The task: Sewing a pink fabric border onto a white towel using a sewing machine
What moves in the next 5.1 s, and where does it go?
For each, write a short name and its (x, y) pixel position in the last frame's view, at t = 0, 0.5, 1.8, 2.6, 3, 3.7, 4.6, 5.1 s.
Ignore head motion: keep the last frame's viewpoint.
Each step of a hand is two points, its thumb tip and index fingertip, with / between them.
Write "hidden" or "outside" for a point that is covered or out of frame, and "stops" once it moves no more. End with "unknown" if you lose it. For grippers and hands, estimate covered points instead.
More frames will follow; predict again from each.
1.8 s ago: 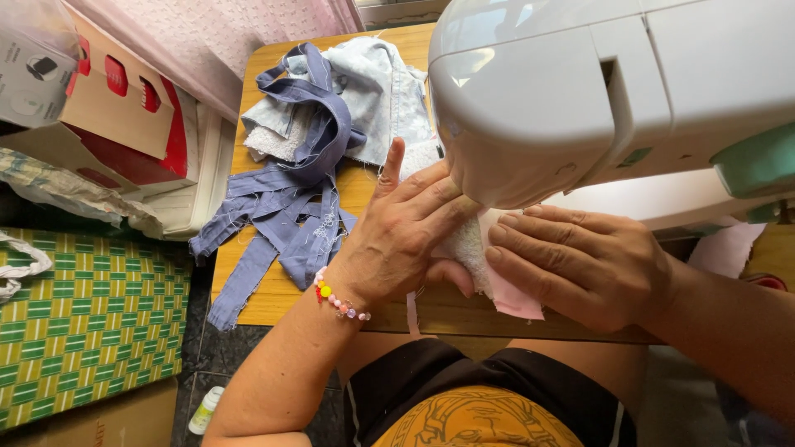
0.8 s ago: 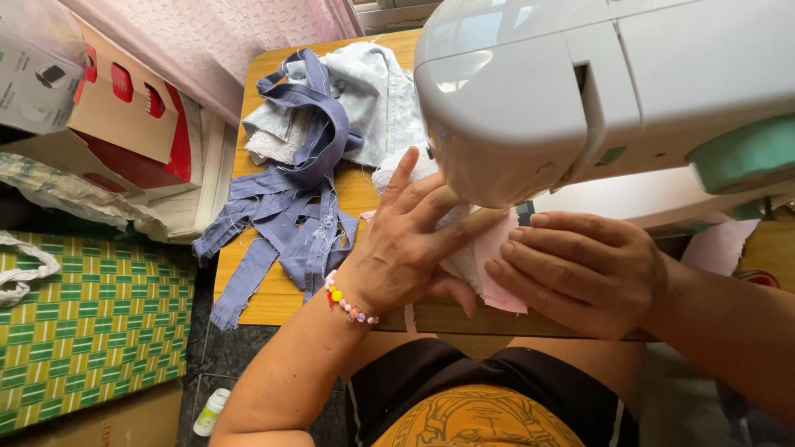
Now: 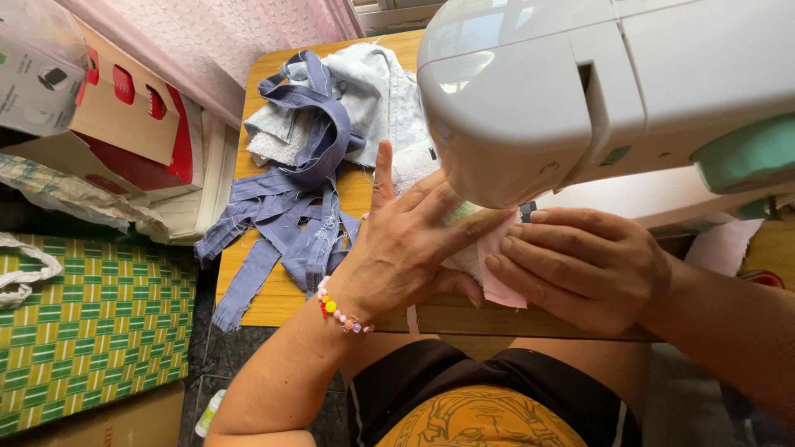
white towel with pink fabric border: (466, 221) (469, 235) (449, 217) (452, 210) (474, 229) (470, 221) (457, 225) (460, 223)
left hand: (493, 293)/(510, 214) (488, 302)/(492, 186) (500, 289)/(509, 279) (506, 316)/(491, 263) (492, 318)/(502, 215) (488, 304)/(508, 211) (456, 127)/(435, 142) (444, 139)/(423, 146)
right hand: (517, 283)/(495, 267) (520, 277)/(498, 260) (537, 281)/(531, 261) (525, 276)/(520, 275) (523, 286)/(517, 277) (524, 279)/(516, 271) (523, 278)/(507, 266) (531, 260)/(515, 252)

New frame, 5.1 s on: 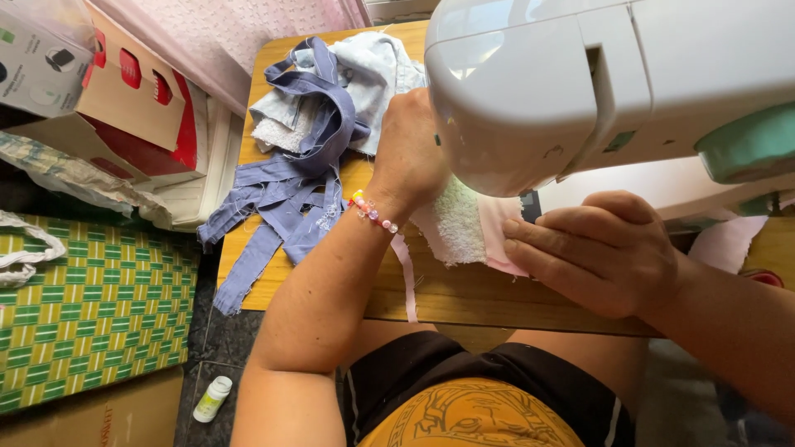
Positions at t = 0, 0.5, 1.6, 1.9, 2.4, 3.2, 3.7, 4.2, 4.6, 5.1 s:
white towel with pink fabric border: (462, 214) (462, 210) (442, 184) (446, 187) (438, 176) (434, 160) (428, 152) (435, 162) (433, 162) (430, 158)
left hand: (449, 130)/(427, 136) (450, 126)/(430, 134) (479, 242)/(501, 227) (484, 247)/(502, 234) (477, 239)/(498, 224) (483, 214)/(506, 203) (478, 211)/(510, 197) (484, 230)/(501, 213) (474, 226)/(493, 211) (478, 223)/(496, 212)
right hand: (532, 251)/(516, 243) (534, 250)/(515, 239) (523, 259)/(522, 252) (573, 239)/(536, 240) (533, 254)/(514, 242) (533, 252)/(513, 237) (532, 243)/(513, 232) (533, 240)/(509, 224) (531, 235)/(509, 224) (512, 237)/(510, 225)

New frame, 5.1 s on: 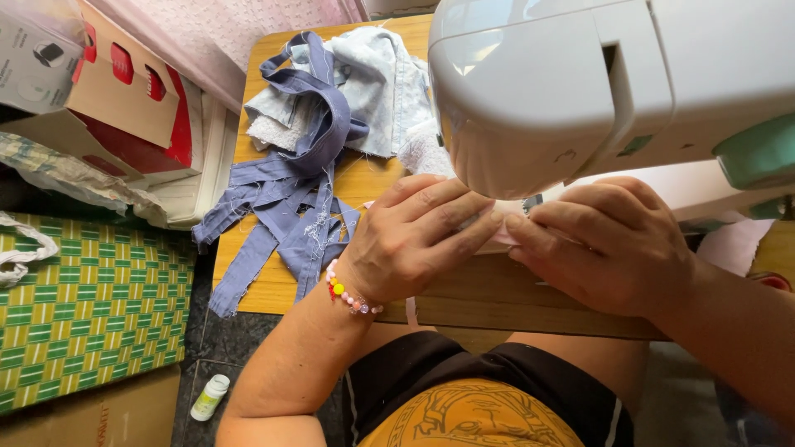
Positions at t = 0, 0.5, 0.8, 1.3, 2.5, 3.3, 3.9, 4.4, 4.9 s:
white towel with pink fabric border: (430, 159) (431, 159) (430, 157) (428, 152) (424, 147) (422, 147) (422, 140) (421, 134) (422, 131)
left hand: (480, 227)/(498, 216) (475, 229)/(497, 211) (480, 226)/(498, 214) (475, 221)/(496, 211) (472, 213)/(497, 202) (474, 214)/(497, 206) (466, 208)/(496, 198) (459, 201)/(495, 192) (460, 198)/(489, 194)
right hand: (513, 241)/(512, 228) (513, 245)/(510, 218) (518, 252)/(512, 221) (516, 251)/(509, 217) (513, 239)/(513, 208) (514, 243)/(513, 209) (512, 238)/(515, 207) (505, 241)/(516, 202) (518, 259)/(523, 233)

